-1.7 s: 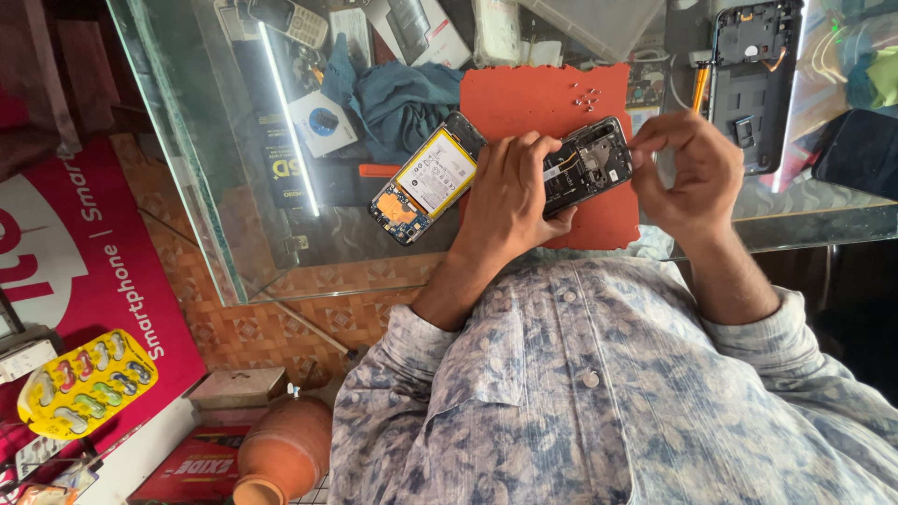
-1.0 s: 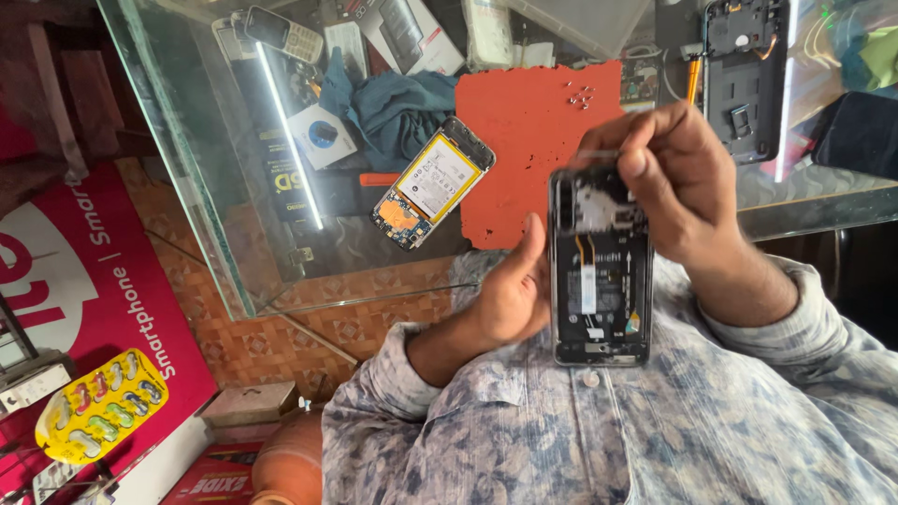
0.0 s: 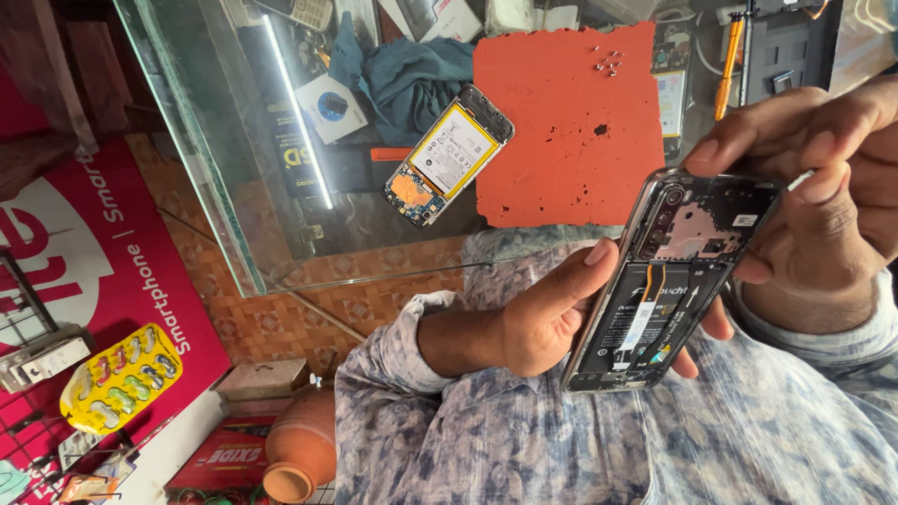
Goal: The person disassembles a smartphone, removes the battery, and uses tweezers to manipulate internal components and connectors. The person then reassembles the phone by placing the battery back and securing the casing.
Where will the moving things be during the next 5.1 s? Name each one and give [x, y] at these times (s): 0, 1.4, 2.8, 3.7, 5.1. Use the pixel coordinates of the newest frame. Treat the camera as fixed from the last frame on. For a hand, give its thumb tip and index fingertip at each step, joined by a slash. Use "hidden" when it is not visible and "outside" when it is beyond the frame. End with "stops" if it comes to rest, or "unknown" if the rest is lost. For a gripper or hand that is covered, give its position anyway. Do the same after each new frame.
black smartphone with open back and black battery: [671, 281] [627, 311] [579, 274] [593, 268] [618, 262]
left hand: [603, 235]/[710, 270] [613, 260]/[682, 260] [568, 261]/[627, 244] [604, 253]/[632, 243] [620, 259]/[587, 278]
right hand: [831, 160]/[814, 130] [707, 270]/[722, 251] [637, 232]/[650, 227] [644, 252]/[633, 217] [647, 258]/[640, 244]

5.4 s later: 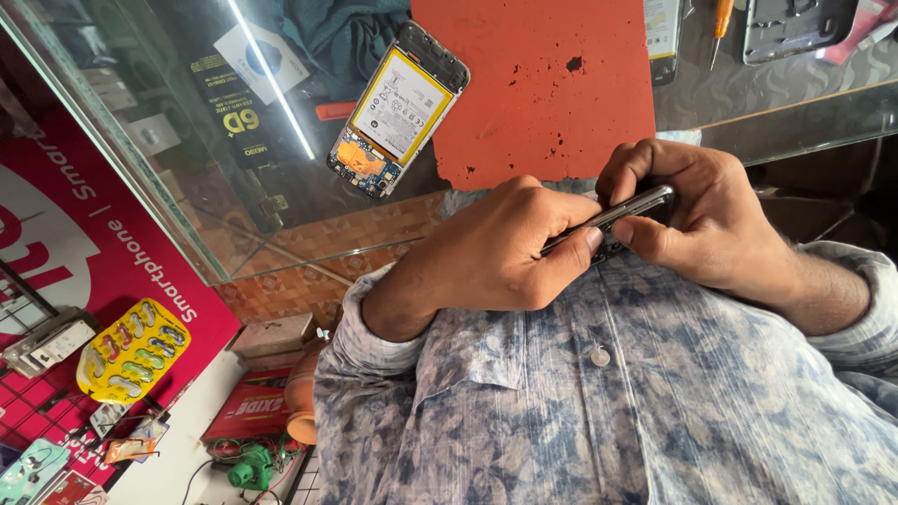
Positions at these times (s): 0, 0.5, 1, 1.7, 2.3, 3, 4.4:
black smartphone with open back and black battery: [592, 229] [603, 224] [596, 235] [602, 232] [612, 234] [597, 236] [605, 233]
left hand: [592, 244]/[559, 259] [602, 248]/[560, 258] [588, 245]/[573, 256] [600, 239]/[561, 250] [610, 253]/[575, 259] [581, 244]/[569, 240] [601, 256]/[567, 262]
right hand: [622, 229]/[621, 208] [625, 231]/[619, 210] [638, 222]/[635, 204] [630, 218]/[629, 207] [636, 228]/[629, 220] [616, 228]/[623, 208] [609, 245]/[625, 219]

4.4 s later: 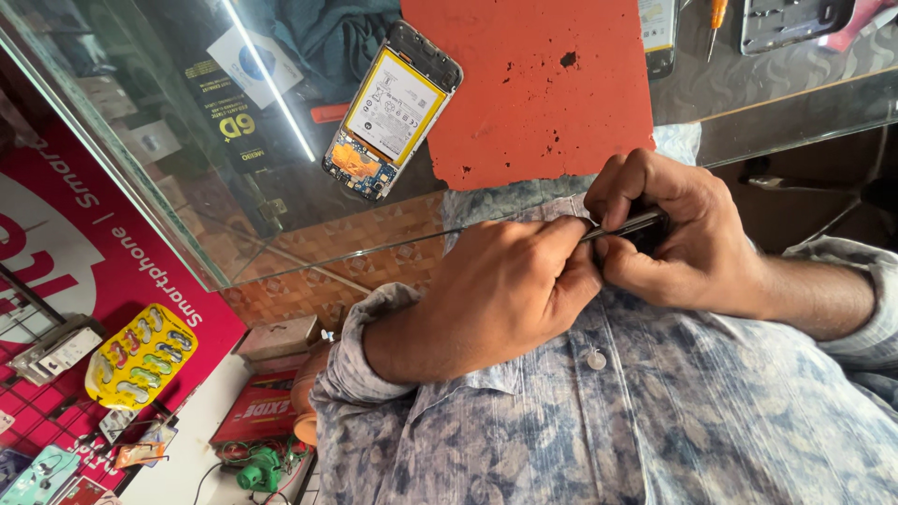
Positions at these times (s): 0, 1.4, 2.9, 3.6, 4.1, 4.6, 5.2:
black smartphone with open back and black battery: [600, 236] [601, 240] [591, 252] [590, 248] [590, 248] [587, 245] [582, 242]
left hand: [596, 259]/[562, 266] [597, 262]/[570, 265] [569, 261]/[583, 239] [590, 259]/[566, 261] [583, 259]/[569, 255] [582, 259]/[573, 251] [575, 247]/[576, 235]
right hand: [606, 247]/[621, 220] [626, 238]/[624, 227] [612, 247]/[618, 230] [614, 245]/[618, 229] [614, 243]/[620, 226] [601, 249]/[611, 227] [599, 246]/[607, 211]

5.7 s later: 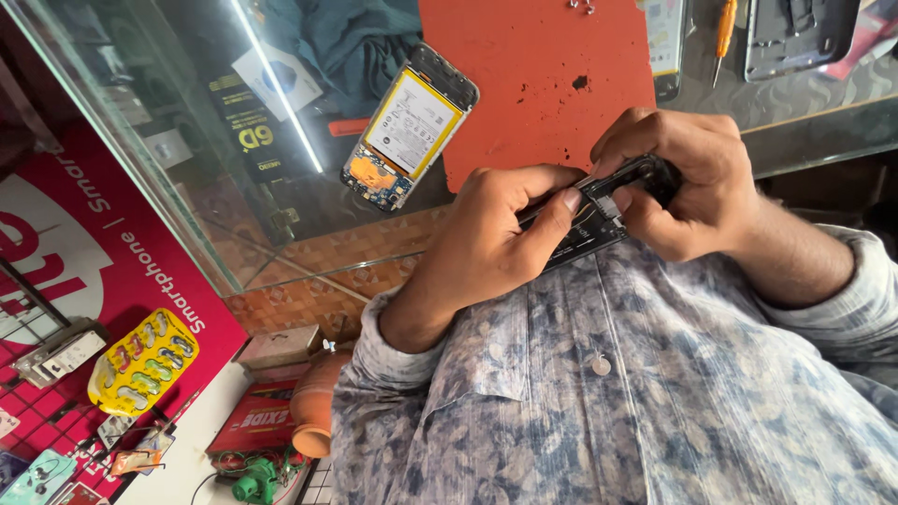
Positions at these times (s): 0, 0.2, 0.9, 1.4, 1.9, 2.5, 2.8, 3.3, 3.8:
black smartphone with open back and black battery: [589, 215] [584, 209] [612, 191] [618, 200] [615, 199] [566, 72] [584, 90] [577, 88] [573, 87]
tiny silver side button strip: hidden hidden hidden hidden hidden [498, 90] [488, 95] [474, 102] [461, 108]
left hand: [576, 197]/[589, 188] [574, 190]/[589, 178] [593, 194]/[593, 174] [605, 229]/[589, 190] [597, 218]/[593, 193] [499, 103]/[520, 88] [472, 110]/[507, 108] [507, 137]/[509, 145] [468, 118]/[459, 120]
right hand: [628, 185]/[612, 168] [623, 179]/[609, 164] [622, 185]/[623, 156] [621, 204]/[632, 187] [633, 209]/[624, 182] [593, 152]/[595, 94] [628, 108]/[597, 38] [613, 136]/[594, 31] [610, 131]/[593, 41]

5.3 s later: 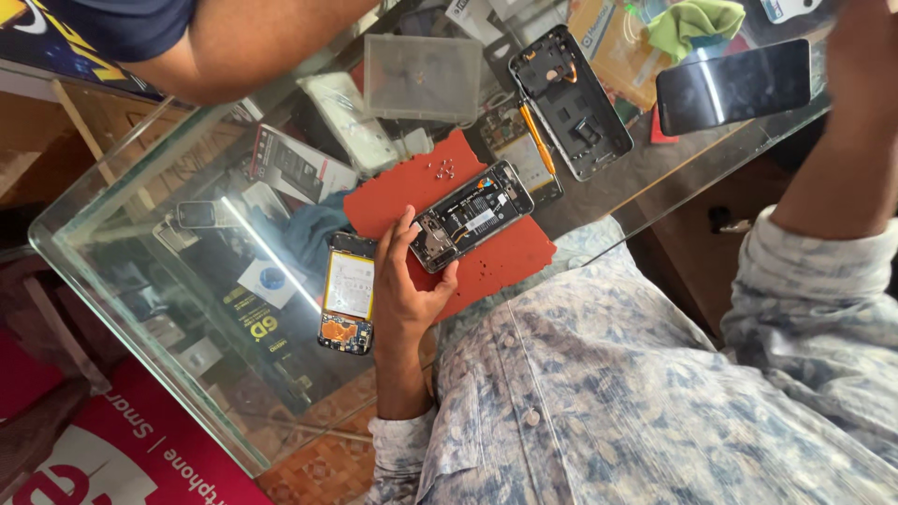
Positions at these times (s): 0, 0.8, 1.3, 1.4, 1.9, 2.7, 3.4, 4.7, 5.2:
left hand: [454, 260]/[411, 226] [457, 249]/[428, 213] [459, 248]/[430, 212] [458, 248]/[429, 211] [455, 243]/[425, 205] [453, 245]/[422, 214] [452, 245]/[427, 218] [458, 243]/[431, 202] [458, 240]/[433, 200]

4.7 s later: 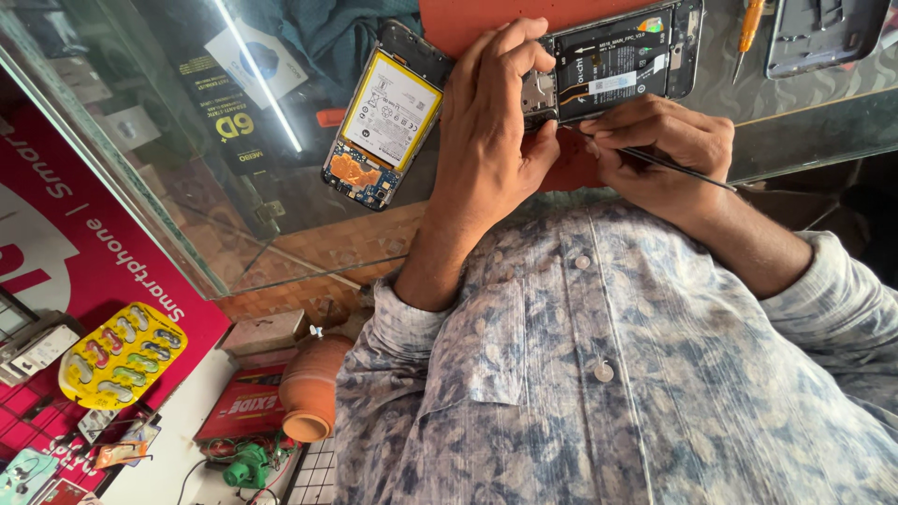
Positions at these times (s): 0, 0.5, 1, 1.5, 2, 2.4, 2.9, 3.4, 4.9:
black smartphone with open back and black battery: [606, 65] [610, 61] [608, 63] [609, 66] [609, 68] [619, 51] [612, 35] [608, 33] [601, 49]
thin dark metal tweezers: [651, 157] [649, 156] [658, 156] [639, 204] [607, 194] [722, 175] [626, 159] [589, 157] [618, 120]
tiny silver side button strip: hidden hidden [584, 146] [584, 146] hidden hidden hidden hidden [566, 73]
left hand: [545, 122]/[540, 48] [548, 119]/[545, 45] [548, 122]/[542, 48] [542, 139]/[540, 70] [539, 143]/[544, 102] [547, 123]/[563, 85] [542, 96]/[548, 58] [539, 93]/[545, 51] [548, 84]/[549, 49]
right hand: [593, 142]/[608, 139] [591, 138]/[607, 136] [603, 138]/[616, 136] [646, 180]/[615, 161] [623, 157]/[612, 145] [652, 119]/[654, 111] [632, 91]/[599, 81] [618, 104]/[563, 84] [583, 87]/[601, 66]

